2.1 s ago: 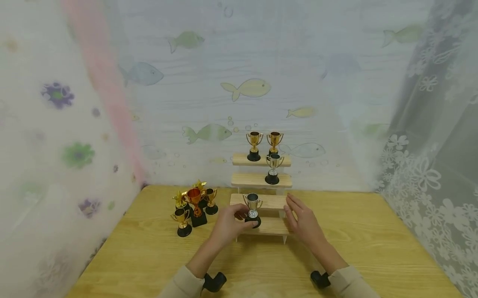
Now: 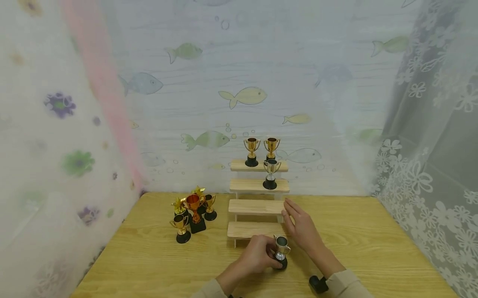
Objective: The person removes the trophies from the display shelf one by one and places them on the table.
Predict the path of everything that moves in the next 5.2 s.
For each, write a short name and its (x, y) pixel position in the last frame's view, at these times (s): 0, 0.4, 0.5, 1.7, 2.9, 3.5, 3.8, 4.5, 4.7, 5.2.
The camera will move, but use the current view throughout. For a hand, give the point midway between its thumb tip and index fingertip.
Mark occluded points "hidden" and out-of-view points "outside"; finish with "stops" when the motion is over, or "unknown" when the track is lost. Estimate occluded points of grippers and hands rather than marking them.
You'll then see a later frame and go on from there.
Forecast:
left hand: (280, 260) (280, 262) (280, 263) (254, 226) (261, 187) (267, 183) stops

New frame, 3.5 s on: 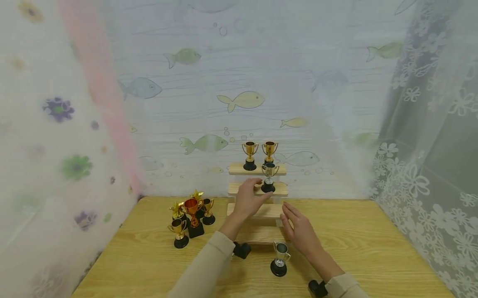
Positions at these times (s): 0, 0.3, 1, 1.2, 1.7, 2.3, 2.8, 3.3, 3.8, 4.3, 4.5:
small silver trophy cup: (269, 178) (269, 177) (269, 178) (269, 177) (268, 178) (266, 178) (265, 181) (262, 186) (259, 193) (256, 201) (256, 204)
left hand: (266, 186) (268, 185) (268, 184) (269, 184) (269, 184) (267, 185) (265, 189) (263, 194) (259, 200) (258, 209) (258, 212)

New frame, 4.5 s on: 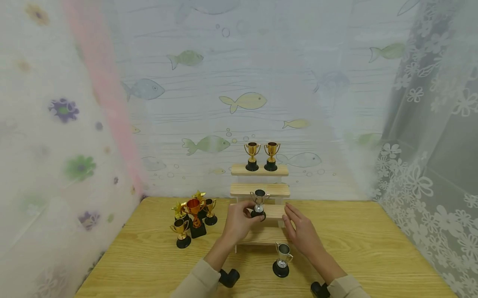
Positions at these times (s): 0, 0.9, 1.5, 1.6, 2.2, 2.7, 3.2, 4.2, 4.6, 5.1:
small silver trophy cup: (258, 204) (261, 216) (262, 229) (262, 231) (263, 243) (265, 255) (267, 262) (264, 267) stops
left hand: (260, 212) (262, 225) (262, 238) (262, 240) (263, 253) (264, 265) (264, 274) (254, 265) (248, 247) (243, 213)

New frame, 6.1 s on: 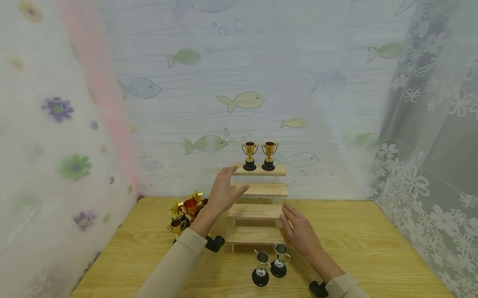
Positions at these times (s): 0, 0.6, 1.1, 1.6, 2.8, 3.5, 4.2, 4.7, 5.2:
small gold trophy cup: (249, 156) (249, 156) (250, 155) (249, 155) (247, 158) (248, 167) (248, 175) (248, 183) (247, 190)
left hand: (241, 176) (247, 166) (249, 162) (249, 162) (247, 166) (248, 174) (249, 182) (248, 190) (248, 196)

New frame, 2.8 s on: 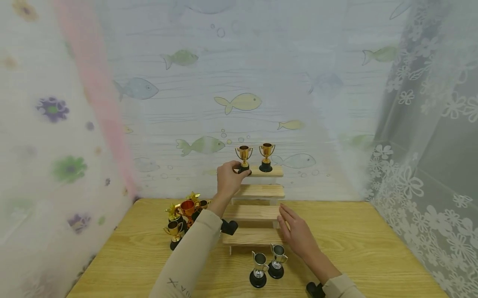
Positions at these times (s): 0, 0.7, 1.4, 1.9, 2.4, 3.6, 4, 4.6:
small gold trophy cup: (244, 159) (246, 168) (246, 176) (246, 184) (245, 191) (243, 206) (243, 210) (239, 216)
left hand: (245, 167) (246, 175) (247, 183) (245, 191) (245, 197) (244, 213) (243, 217) (240, 223)

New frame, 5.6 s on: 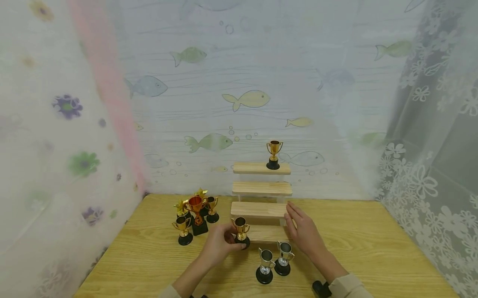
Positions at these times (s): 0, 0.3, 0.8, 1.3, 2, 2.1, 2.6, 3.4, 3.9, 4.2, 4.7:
small gold trophy cup: (241, 232) (242, 238) (241, 248) (242, 253) stops
left hand: (241, 241) (242, 246) (241, 256) (242, 262) (240, 264) (238, 263) (228, 245) (234, 213) (245, 192) (252, 181) (263, 168)

